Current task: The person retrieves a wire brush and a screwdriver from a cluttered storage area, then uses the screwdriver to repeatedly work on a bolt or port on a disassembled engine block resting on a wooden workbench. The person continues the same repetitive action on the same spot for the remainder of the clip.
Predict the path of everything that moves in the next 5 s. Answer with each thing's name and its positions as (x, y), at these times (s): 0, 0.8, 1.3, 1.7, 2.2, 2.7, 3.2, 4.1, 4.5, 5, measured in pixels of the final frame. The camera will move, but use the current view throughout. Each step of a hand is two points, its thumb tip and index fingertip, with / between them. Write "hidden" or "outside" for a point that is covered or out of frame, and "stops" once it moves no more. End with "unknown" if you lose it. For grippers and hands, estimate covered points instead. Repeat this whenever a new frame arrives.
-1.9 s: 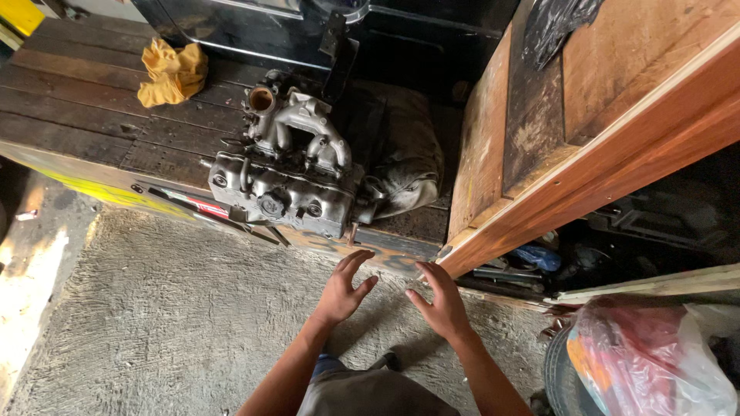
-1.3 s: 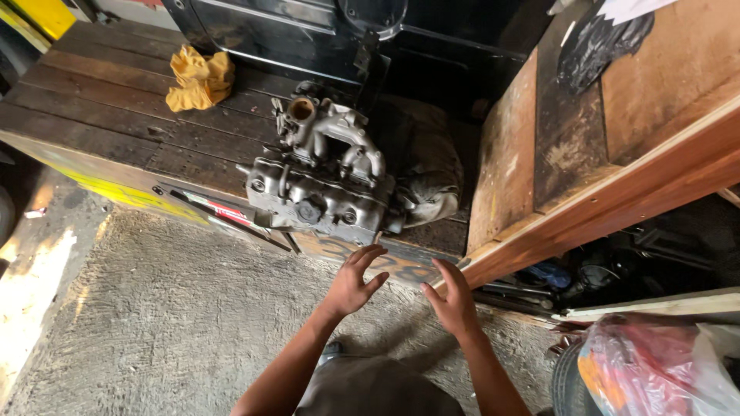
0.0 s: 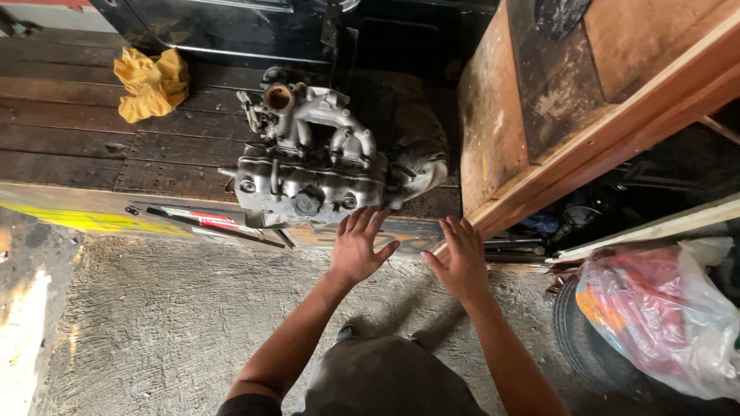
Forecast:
left hand: (397, 243)/(384, 208) (437, 262)/(431, 227) (493, 254)/(497, 227) (539, 244)/(541, 218) (592, 222)/(599, 200) (629, 199)/(632, 179) (675, 170)/(676, 151) (627, 128)/(630, 86) (616, 130)/(610, 108) (638, 146)/(628, 125)
right hand: (424, 253)/(444, 220) (466, 273)/(482, 250) (524, 275)/(541, 261) (580, 263)/(594, 250) (610, 237)/(627, 225) (648, 223)/(667, 212) (708, 184)/(723, 169) (641, 134)/(644, 124) (648, 144)/(653, 133) (657, 144)/(656, 142)

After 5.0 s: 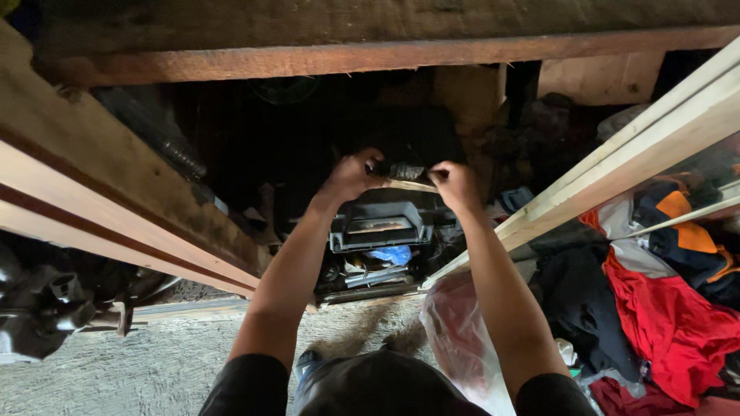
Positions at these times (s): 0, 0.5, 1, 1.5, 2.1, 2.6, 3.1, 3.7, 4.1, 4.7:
wooden-handled wire brush: (407, 181) (410, 177) (409, 186) (404, 199) (355, 270) (291, 341) outside outside outside outside
small metal wrench: hidden (440, 173) (444, 191) (449, 210) (425, 255) (373, 315) (232, 356) outside outside outside
left hand: (388, 187)/(381, 158) (380, 171)/(368, 145) (381, 163)/(373, 160) (390, 182)/(379, 174) (355, 255)/(349, 231) (297, 335)/(288, 308) (153, 401)/(148, 373) outside outside outside
right hand: (430, 174)/(433, 170) (448, 186)/(448, 177) (453, 198)/(452, 192) (455, 217)/(456, 206) (431, 275)/(433, 264) (376, 325)/(377, 319) (238, 373)/(240, 362) outside outside outside

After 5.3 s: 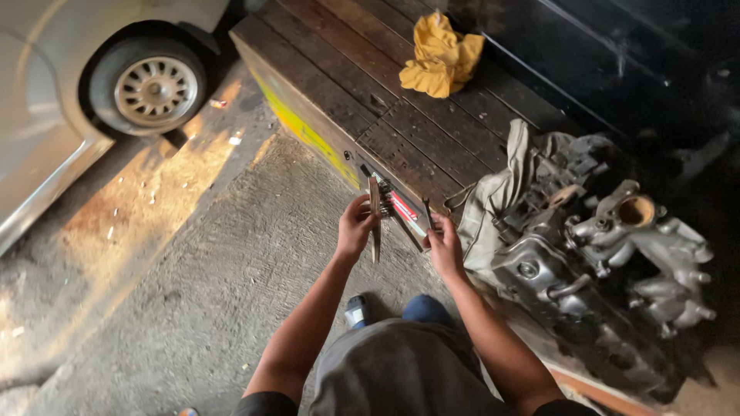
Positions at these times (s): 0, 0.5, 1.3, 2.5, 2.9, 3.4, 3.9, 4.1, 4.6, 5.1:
wooden-handled wire brush: (377, 218) (387, 160) (415, 145) (407, 118) stops
small metal wrench: (430, 218) (424, 177) (431, 190) (435, 191) (439, 201) (452, 241) (478, 262) (476, 265) (463, 273) (455, 272)
left hand: (378, 213)/(372, 196) (399, 151)/(402, 145) (415, 154)/(419, 139) (408, 150)/(418, 144) (415, 169)/(430, 164) (427, 203)/(444, 197) (449, 227)/(463, 219) (462, 236)/(473, 230) (464, 245)/(468, 242) (453, 246)/(458, 245)
right hand: (428, 230)/(431, 215) (419, 177)/(426, 173) (433, 186)/(439, 183) (428, 198)/(438, 195) (429, 210)/(442, 205) (443, 244)/(452, 237) (472, 276)/(474, 263) (472, 278)/(470, 263) (459, 287)/(455, 272) (451, 290)/(456, 275)

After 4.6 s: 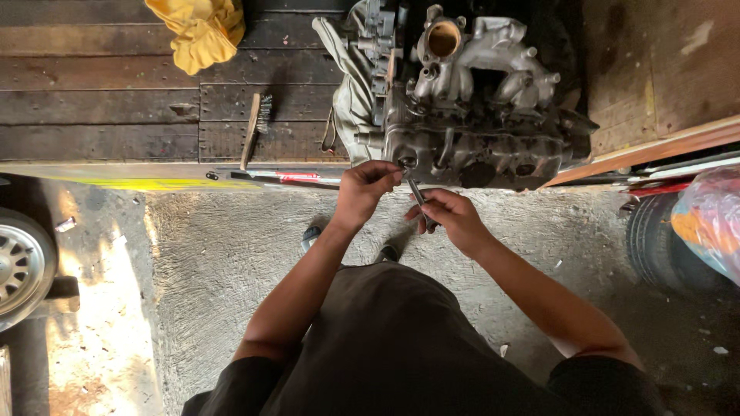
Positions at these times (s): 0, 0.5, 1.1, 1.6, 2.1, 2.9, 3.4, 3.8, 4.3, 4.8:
small metal wrench: (417, 194) (413, 199) (433, 189) (425, 181) (424, 173) (423, 168) (424, 175) (424, 180) (415, 182) (417, 182)
left hand: (397, 176)/(397, 170) (391, 185)/(393, 180) (392, 168)/(384, 137) (397, 167)/(383, 130) (393, 165)/(384, 127) (390, 166)/(380, 130) (392, 166)/(381, 132) (392, 167)/(379, 133) (397, 164)/(385, 133) (397, 165)/(387, 132)
right hand: (426, 206)/(412, 199) (424, 214)/(415, 200) (436, 198)/(436, 192) (429, 191)/(432, 183) (427, 186)/(426, 171) (439, 185)/(424, 169) (479, 114)/(464, 113) (431, 191)/(427, 177) (415, 193)/(418, 182) (417, 190)/(419, 180)

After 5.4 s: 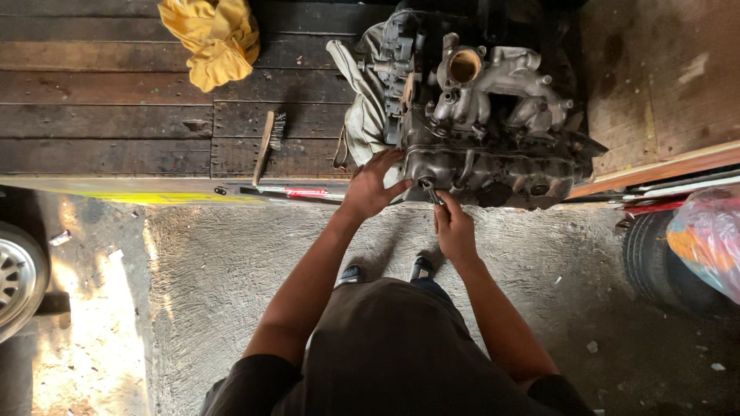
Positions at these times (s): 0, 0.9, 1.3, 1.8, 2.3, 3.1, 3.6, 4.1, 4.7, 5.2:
small metal wrench: (435, 198) (444, 180) (440, 183) (432, 193) (424, 198) (432, 197) (442, 188) (438, 184) (434, 207) (422, 204)
right hand: (435, 209)/(435, 195) (467, 189)/(449, 181) (466, 190)/(444, 181) (436, 204)/(435, 191) (423, 207)/(424, 192) (435, 205)/(436, 200) (449, 192)/(448, 187) (448, 185)/(442, 186) (437, 216)/(434, 209) (425, 212)/(423, 205)

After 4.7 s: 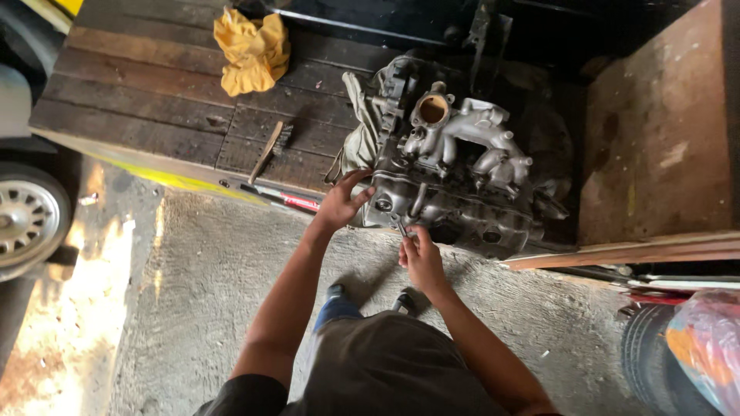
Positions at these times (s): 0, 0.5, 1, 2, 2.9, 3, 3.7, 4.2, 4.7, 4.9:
small metal wrench: (402, 231) (393, 226) (393, 226) (399, 222) (394, 211) (390, 212) (396, 225) (392, 225) stops
right hand: (403, 240)/(403, 234) (393, 234)/(394, 228) (389, 235)/(393, 229) (401, 230)/(403, 223) (399, 218)/(399, 216) (394, 219)/(395, 214) (396, 235)/(396, 229) (391, 231)/(392, 228) (384, 228)/(385, 223) (385, 229)/(387, 225)

